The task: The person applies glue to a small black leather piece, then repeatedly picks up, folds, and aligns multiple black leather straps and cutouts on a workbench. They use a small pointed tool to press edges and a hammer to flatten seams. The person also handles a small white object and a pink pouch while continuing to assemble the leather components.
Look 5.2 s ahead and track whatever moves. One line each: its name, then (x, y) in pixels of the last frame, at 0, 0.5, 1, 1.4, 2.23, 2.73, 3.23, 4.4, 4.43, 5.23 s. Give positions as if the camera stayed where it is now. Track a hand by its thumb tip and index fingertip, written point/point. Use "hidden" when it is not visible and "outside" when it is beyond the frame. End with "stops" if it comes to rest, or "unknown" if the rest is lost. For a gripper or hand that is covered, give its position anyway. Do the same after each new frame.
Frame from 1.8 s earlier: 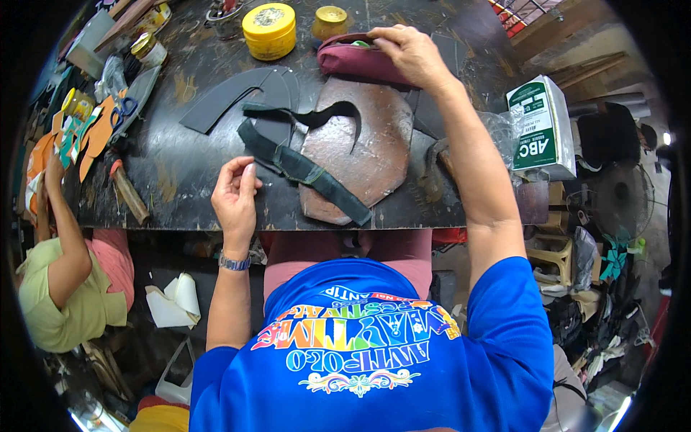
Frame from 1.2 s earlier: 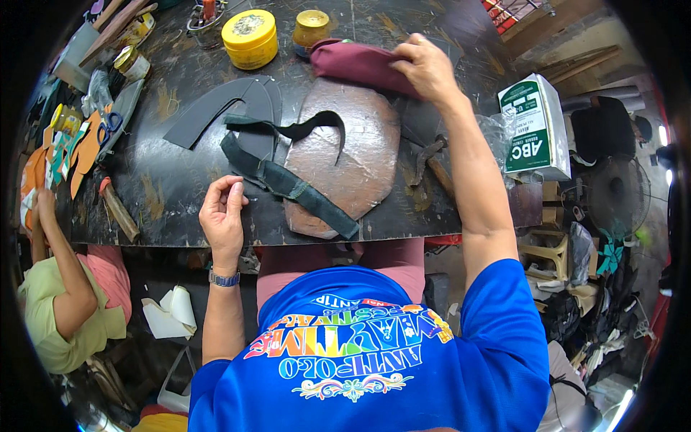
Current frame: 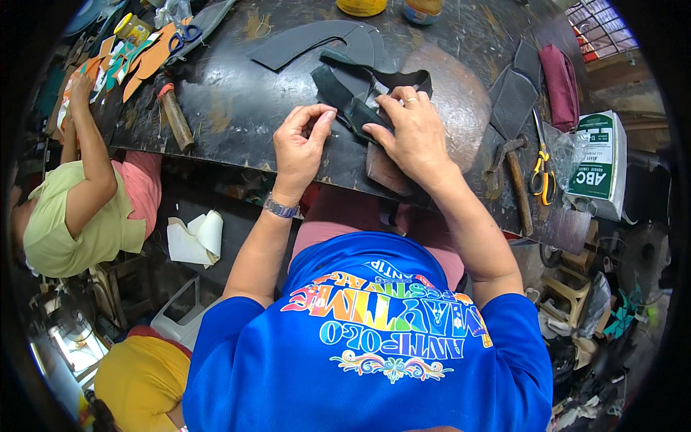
black leather strap: (360, 116) (387, 139) (395, 177) (403, 177) (404, 184) (403, 183) (405, 180) (405, 180) (404, 179) (444, 211)
small round metal cap: hidden hidden hidden (582, 199) (579, 195) (580, 197) (576, 195) (565, 194) (564, 195) (571, 213)
left hand: (332, 115)/(331, 109) (369, 142)/(372, 134) (399, 157)/(404, 144) (403, 161)/(407, 152) (408, 171)/(410, 160) (406, 170)/(409, 161) (407, 169)/(409, 159) (405, 169)/(409, 157) (405, 169)/(409, 156) (442, 200)/(447, 185)
right hand: (373, 124)/(382, 106) (400, 148)/(403, 142) (545, 209)/(551, 206) (579, 199)/(582, 209) (573, 187)/(585, 200) (577, 189)/(586, 196) (563, 215)/(578, 221) (573, 188)/(575, 180) (573, 189)/(575, 179) (480, 205)/(499, 168)

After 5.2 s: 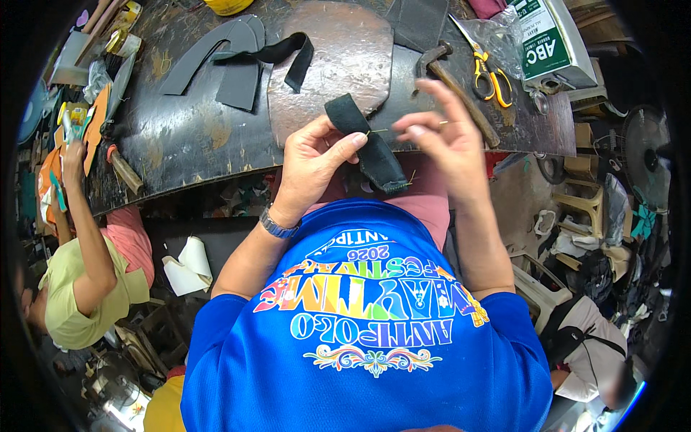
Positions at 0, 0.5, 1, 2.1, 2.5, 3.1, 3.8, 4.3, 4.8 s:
black leather strap: (373, 151) (367, 163) (370, 167) (372, 165) (360, 162) (336, 137) (332, 131) stops
left hand: (360, 140)/(361, 123) (352, 146)/(351, 130) (356, 147)/(364, 139) (347, 143)/(360, 133) (325, 135)/(347, 133) (290, 118)/(314, 107) (339, 158)/(324, 109) (347, 162)/(335, 114) (348, 155)/(326, 111)
right hand: (409, 128)/(418, 82) (370, 143)/(380, 85) (375, 136)/(392, 89) (381, 145)/(364, 133) (375, 153)/(354, 137) (390, 173)/(409, 80) (361, 161)/(383, 88) (364, 153)/(387, 88) (374, 142)/(398, 88)

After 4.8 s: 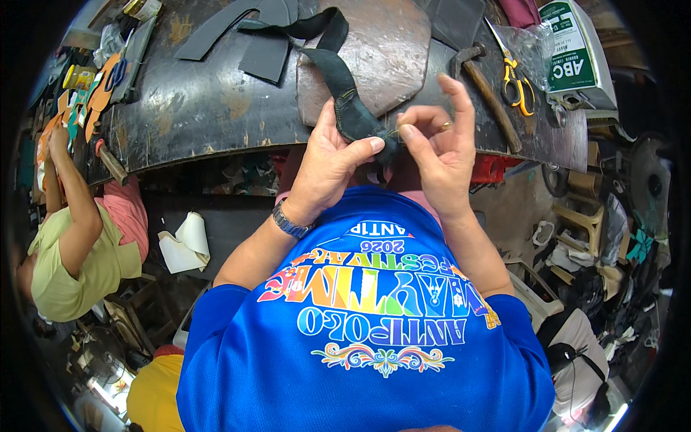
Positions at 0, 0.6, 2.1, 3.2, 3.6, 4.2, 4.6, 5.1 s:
black leather strap: (355, 117) (349, 112) (344, 113) (219, 96) (211, 86) stops
green and white ABC glue tin: (574, 56) (574, 56) (574, 56) (574, 56) (574, 56) (574, 56) (574, 56) (584, 78)
left hand: (378, 140)/(357, 93) (374, 138)/(349, 85) (360, 124)/(352, 90) (185, 75)/(191, 67) (183, 89)/(174, 73) (502, 120)/(522, 116) (526, 100)/(540, 95) (586, 86)/(604, 75)
right hand: (407, 131)/(437, 81) (409, 137)/(395, 127) (449, 148)/(440, 124) (396, 144)/(418, 86) (513, 128)/(565, 119) (544, 115)/(585, 117) (553, 126)/(589, 128) (557, 112)/(598, 116)

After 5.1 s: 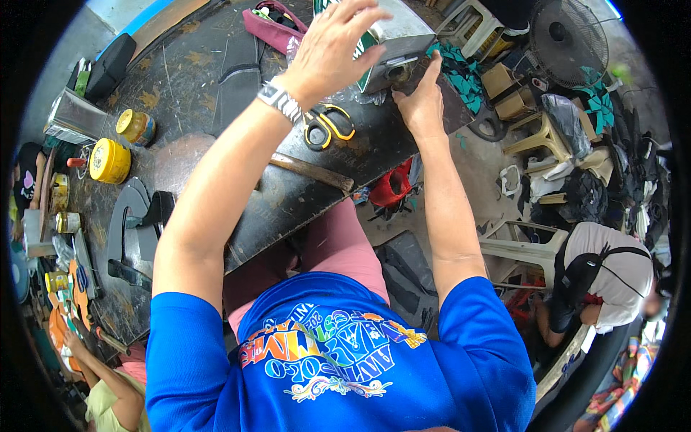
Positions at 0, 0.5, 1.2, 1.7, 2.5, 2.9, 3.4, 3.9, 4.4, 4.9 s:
green and white ABC glue tin: (387, 39) (391, 32) (388, 31) (383, 32) (365, 30) (365, 30) (365, 30) (365, 30) (357, 22) (336, 30)
small round metal cap: (404, 86) (414, 80) (414, 75) hidden hidden hidden hidden hidden hidden hidden
left hand: (379, 51)/(385, 19) (388, 66)/(392, 18) (384, 61)/(391, 19) (383, 71)/(386, 18) (233, 263)/(229, 256) (239, 262)/(232, 254) (241, 261)/(232, 252) (242, 260)/(233, 251) (246, 258)/(235, 250) (252, 260)/(240, 248)
right hand: (398, 93)/(440, 54) (401, 78)/(448, 55) (394, 81)/(412, 38) (424, 67)/(439, 53) (379, 104)/(391, 91) (381, 106)/(392, 94) (382, 109)/(394, 101) (383, 70)/(435, 40) (394, 44)/(406, 27) (360, 87)/(424, 46)

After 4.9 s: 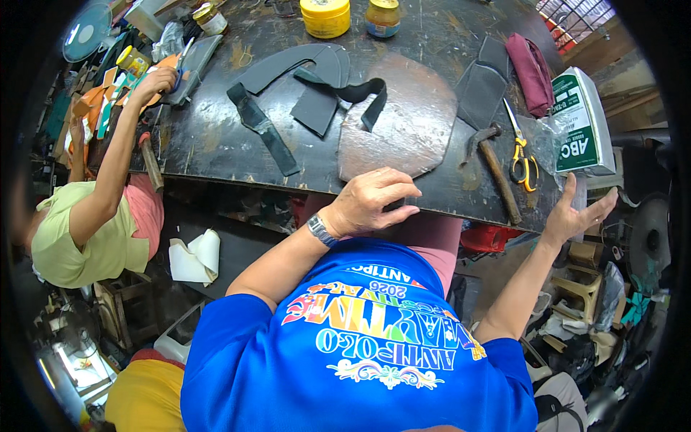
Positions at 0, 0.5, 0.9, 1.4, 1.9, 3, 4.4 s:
black leather strap: (352, 92) (352, 92) (352, 92) (371, 108) (393, 146) (396, 149) (419, 182)
wooden-handled hammer: (496, 173) (496, 173) (496, 173) (496, 173) (489, 160) (469, 155) (473, 168)
left hand: (411, 209)/(416, 193) (401, 215)/(404, 203) (359, 138)/(359, 129) (366, 134)/(374, 126) (378, 157)/(388, 151) (381, 123)/(384, 120) (411, 174)/(414, 161)
right hand: (570, 173)/(614, 189) (428, 193)/(465, 154) (439, 191)/(479, 159) (489, 178)/(516, 151) (483, 171)/(494, 149) (472, 169)/(493, 133) (435, 187)/(434, 170)

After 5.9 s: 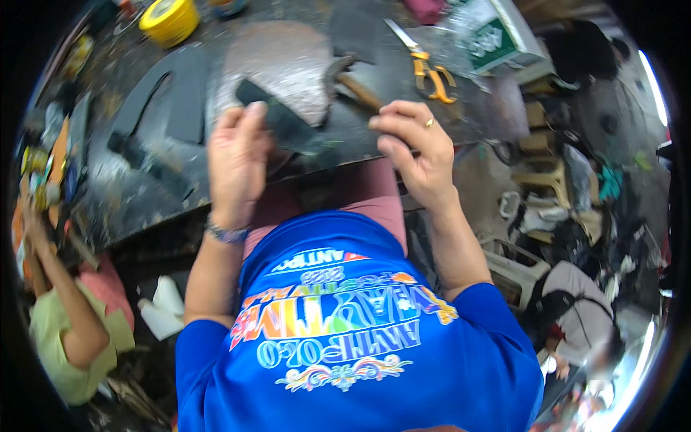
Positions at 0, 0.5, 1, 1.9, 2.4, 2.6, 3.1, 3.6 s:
black leather strap: (286, 122) (279, 117) (283, 122) (253, 106) (263, 105) stops
left hand: (256, 115)/(251, 114) (264, 93)/(260, 83) (281, 134)/(261, 97) (227, 102)/(233, 99) (260, 110)/(256, 107) stops
right hand: (379, 145)/(378, 123) (498, 67)/(517, 73) (496, 68)/(515, 72) (496, 87)/(517, 80) (489, 74)/(515, 77) (490, 75)/(515, 76) (500, 87)/(509, 79) (506, 89)/(518, 79)

